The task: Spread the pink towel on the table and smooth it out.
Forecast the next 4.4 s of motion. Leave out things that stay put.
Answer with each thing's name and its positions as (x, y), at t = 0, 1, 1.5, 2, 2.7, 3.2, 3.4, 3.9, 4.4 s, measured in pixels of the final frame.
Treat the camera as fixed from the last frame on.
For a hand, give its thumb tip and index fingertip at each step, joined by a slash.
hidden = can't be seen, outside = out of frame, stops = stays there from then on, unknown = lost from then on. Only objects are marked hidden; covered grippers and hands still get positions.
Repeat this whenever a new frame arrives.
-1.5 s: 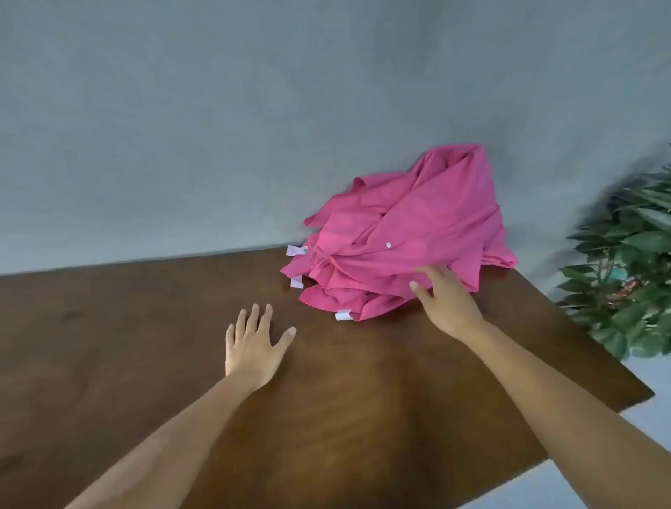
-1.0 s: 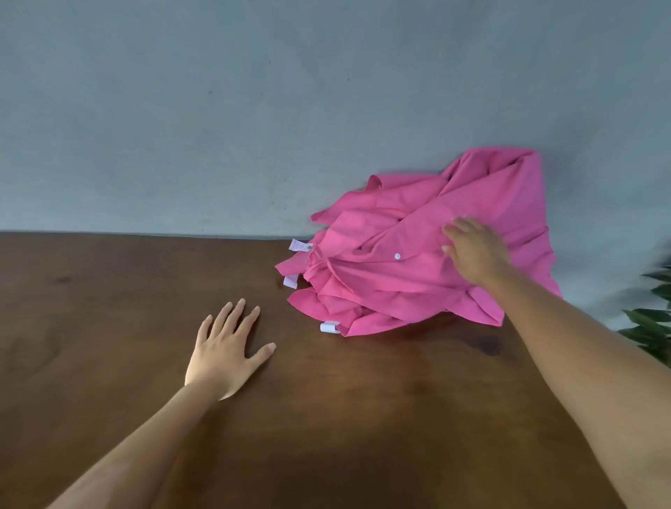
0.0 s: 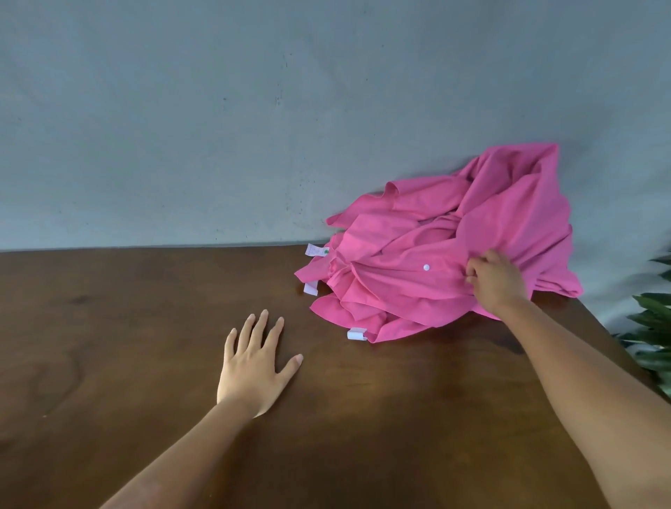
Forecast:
pink towel: (472, 241) (362, 348) (346, 423) (352, 499) outside outside outside outside outside
left hand: (297, 352)/(279, 315) (285, 409)/(299, 380) (274, 475)/(275, 473) outside outside outside outside outside outside
right hand: (473, 279)/(475, 281) (342, 420)/(345, 438) outside outside/(320, 508) (176, 486)/(182, 446) (93, 500)/(97, 488) (94, 492)/(108, 467) outside outside

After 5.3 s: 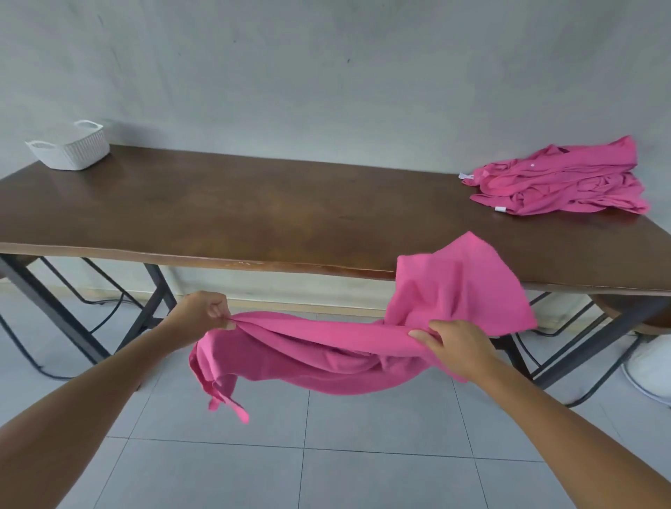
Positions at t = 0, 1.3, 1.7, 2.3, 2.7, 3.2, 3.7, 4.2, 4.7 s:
pink towel: (367, 346) (207, 403) (213, 391) (267, 310) (294, 285) (295, 266) (291, 248) (297, 231) (303, 219)
left hand: (231, 332)/(223, 328) (110, 320)/(80, 337) (138, 304)/(115, 317) (205, 230)/(187, 237) (227, 230)/(212, 237) (233, 220)/(219, 220) (242, 190)/(230, 189) (258, 169)/(246, 168) (264, 158)/(243, 154)
right hand: (417, 333)/(443, 346) (306, 340)/(335, 358) (319, 310)/(346, 325) (353, 248)/(369, 257) (360, 241)/(370, 247) (358, 225)/(365, 230) (350, 199)/(356, 202) (352, 179)/(359, 183) (351, 165)/(361, 173)

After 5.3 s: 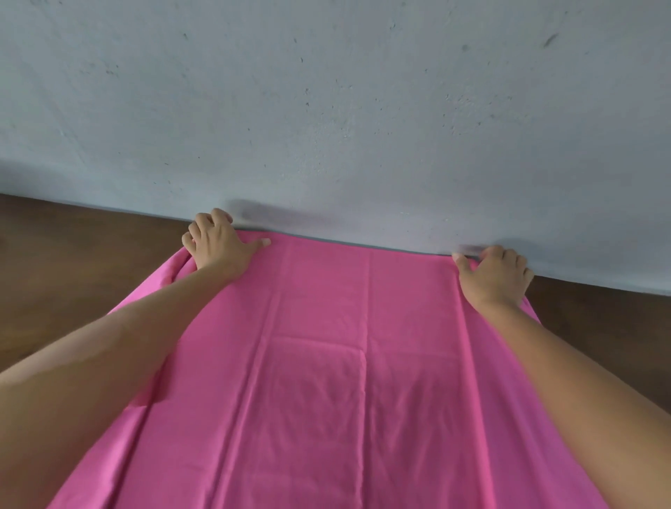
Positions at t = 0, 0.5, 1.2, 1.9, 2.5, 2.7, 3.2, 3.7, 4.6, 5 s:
pink towel: (346, 383) (316, 434) (298, 474) (276, 498) (149, 484) (153, 458) (234, 443) (274, 434) (311, 428) (320, 422)
left hand: (268, 240)/(226, 223) (172, 332)/(139, 301) outside outside outside outside (19, 329)/(15, 305) (67, 285)/(48, 258) (87, 241)/(81, 212) (37, 275)/(35, 243)
right hand: (459, 254)/(488, 261) (368, 319)/(384, 303) (129, 449)/(129, 409) (66, 386)/(98, 329) outside/(24, 253) outside/(10, 249) (175, 299)/(202, 281) (225, 319)/(258, 288) stops

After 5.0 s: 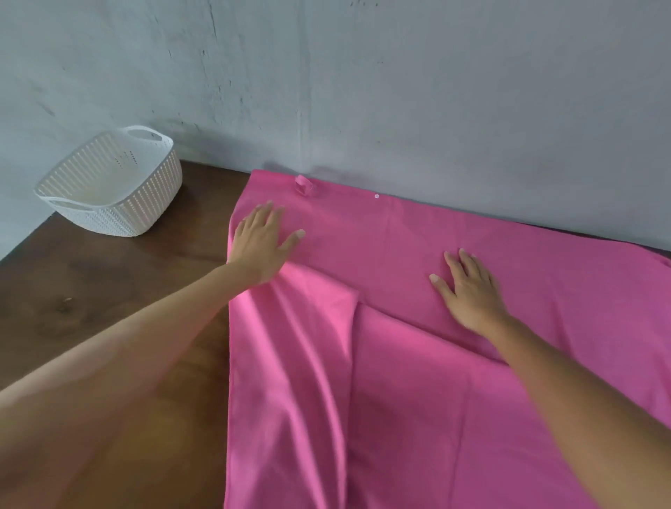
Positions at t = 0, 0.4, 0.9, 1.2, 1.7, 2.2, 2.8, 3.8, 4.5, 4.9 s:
pink towel: (456, 373) (456, 373) (498, 388) (494, 396) (451, 419) (413, 458) (413, 458) (514, 469) (558, 476) (547, 436)
left hand: (299, 231)/(279, 205) (309, 357)/(270, 323) (298, 441)/(251, 398) (235, 449)/(198, 391) (149, 499)/(148, 408) outside/(228, 417) outside/(497, 497) outside outside outside
right hand: (435, 275)/(450, 254) (434, 333)/(444, 301) (457, 500)/(449, 418) (446, 486)/(451, 418) outside/(459, 447) outside/(529, 474) outside outside outside outside

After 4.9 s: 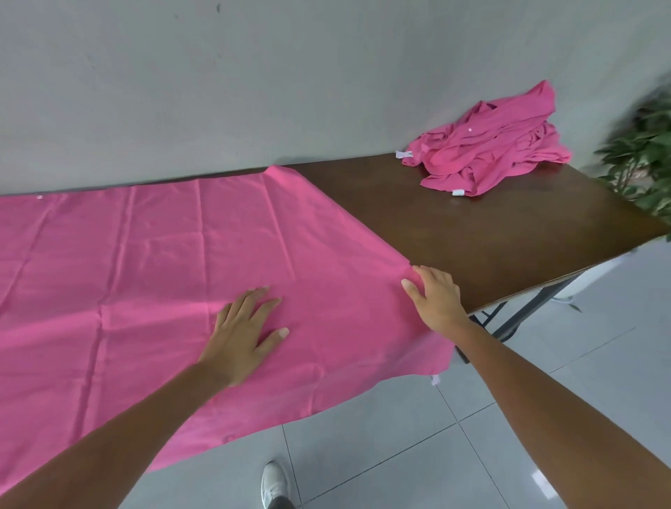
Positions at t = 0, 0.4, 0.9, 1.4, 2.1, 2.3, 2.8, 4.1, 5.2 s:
pink towel: (157, 310) (181, 269) (197, 254) (205, 245) (208, 249) (212, 249) (243, 244) (305, 222) (334, 212)
pile of crumpled pink towels: (490, 145) (490, 145) (490, 145) (490, 145) (490, 145) (490, 145) (490, 145) (490, 145) (539, 171)
left hand: (284, 328)/(277, 301) (320, 257)/(319, 243) (319, 254)/(318, 233) (319, 253)/(318, 234) (320, 239)/(321, 234) (339, 229)/(339, 225) (372, 221)/(369, 229) (419, 201)/(410, 185) (422, 195)/(413, 177)
right hand: (406, 280)/(414, 271) (402, 250)/(419, 271) (407, 242)/(418, 255) (433, 168)/(457, 172) (389, 236)/(388, 238) (394, 226)/(398, 225) (405, 200)/(411, 215) (438, 166)/(433, 142) (470, 155)/(493, 150)

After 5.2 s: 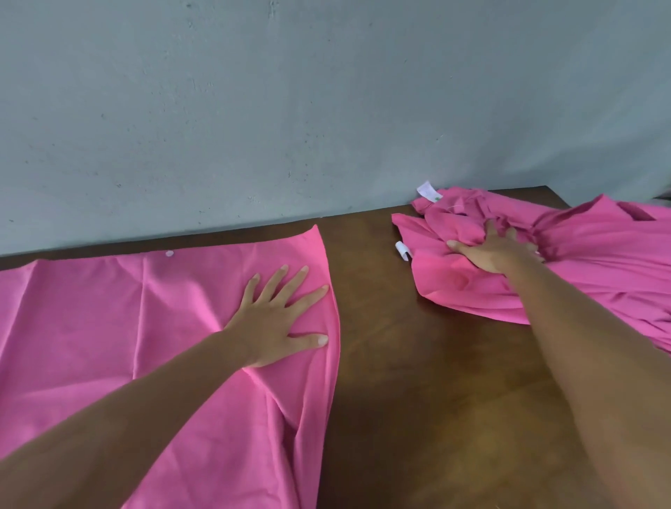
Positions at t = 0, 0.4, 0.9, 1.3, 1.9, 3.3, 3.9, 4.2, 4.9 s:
pink towel: (126, 378) (119, 389) (49, 447) outside outside outside outside outside outside
left hand: (324, 338)/(326, 283) (330, 307)/(327, 258) (305, 347)/(304, 300) (289, 394)/(295, 340) (285, 405)/(294, 342) (295, 389)/(293, 336) outside/(324, 436) outside/(325, 437) outside/(326, 436)
right hand: (447, 234)/(494, 218) (374, 271)/(383, 246) (328, 343)/(331, 349) (317, 351)/(324, 379) (353, 357)/(348, 363) outside outside outside outside

